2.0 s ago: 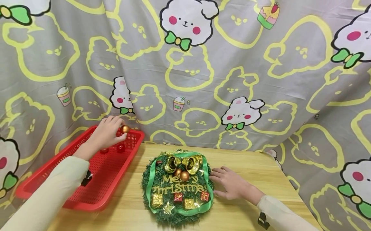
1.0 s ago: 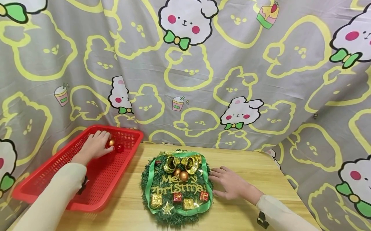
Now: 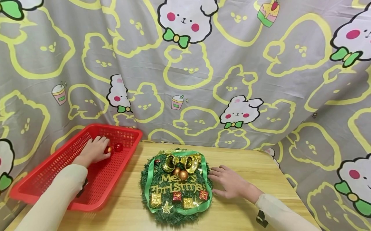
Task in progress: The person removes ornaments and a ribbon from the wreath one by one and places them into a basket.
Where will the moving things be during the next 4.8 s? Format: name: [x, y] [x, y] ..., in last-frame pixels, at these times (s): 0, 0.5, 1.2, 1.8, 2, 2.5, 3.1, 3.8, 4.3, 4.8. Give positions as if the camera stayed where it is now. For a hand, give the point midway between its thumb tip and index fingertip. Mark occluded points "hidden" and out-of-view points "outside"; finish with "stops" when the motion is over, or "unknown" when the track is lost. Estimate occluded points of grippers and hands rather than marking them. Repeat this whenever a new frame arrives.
left hand: [107, 149] [107, 150] [109, 149] [122, 136] [132, 131] [160, 132] [181, 155] [185, 175] stops

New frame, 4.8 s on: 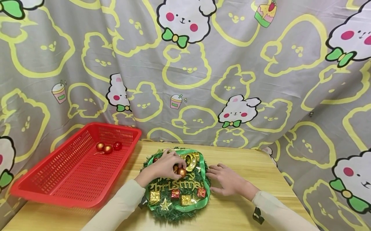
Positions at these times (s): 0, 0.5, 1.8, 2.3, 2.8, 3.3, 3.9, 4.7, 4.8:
small gold ball ornament: [182, 172] [180, 167] [143, 126] [125, 128] [121, 138] [119, 142] [120, 145] [122, 149] [123, 149]
left hand: [183, 175] [182, 169] [142, 128] [123, 130] [121, 140] [120, 145] [119, 147] [123, 151] [124, 151]

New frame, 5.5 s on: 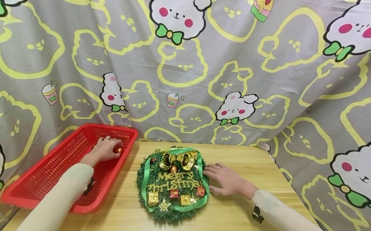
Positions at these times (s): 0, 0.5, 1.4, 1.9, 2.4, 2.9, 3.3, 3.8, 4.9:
left hand: [120, 152] [121, 152] [121, 139] [129, 132] [147, 131] [166, 146] [176, 160] [177, 169] [175, 172]

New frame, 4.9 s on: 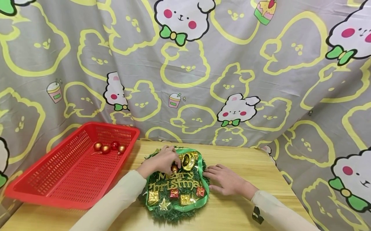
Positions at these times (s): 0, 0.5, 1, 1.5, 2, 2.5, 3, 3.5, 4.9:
small gold ball ornament: [174, 168] [174, 169] [175, 169] [175, 167] [176, 166] [177, 164] [173, 155] [163, 143] [117, 129]
left hand: [175, 172] [177, 172] [176, 171] [176, 171] [177, 170] [178, 168] [175, 158] [164, 146] [116, 131]

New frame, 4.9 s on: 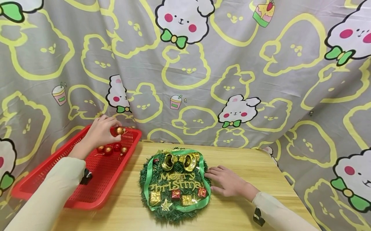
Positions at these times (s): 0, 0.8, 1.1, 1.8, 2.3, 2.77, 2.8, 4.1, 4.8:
small gold ball ornament: [120, 130] [114, 145] [114, 148] [114, 153] stops
left hand: [118, 133] [113, 148] [113, 152] [113, 155] [115, 154] [117, 147] [117, 147] [171, 140] [178, 145]

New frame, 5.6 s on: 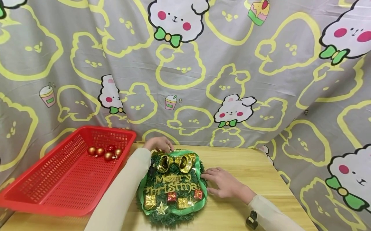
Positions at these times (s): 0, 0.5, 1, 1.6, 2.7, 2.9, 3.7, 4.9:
green satin ribbon: [177, 153] [177, 153] [176, 151] [175, 144] [164, 130] [162, 127] [155, 119] [140, 98]
left hand: [171, 154] [170, 155] [169, 151] [170, 144] [158, 128] [155, 126] [149, 116] [133, 90]

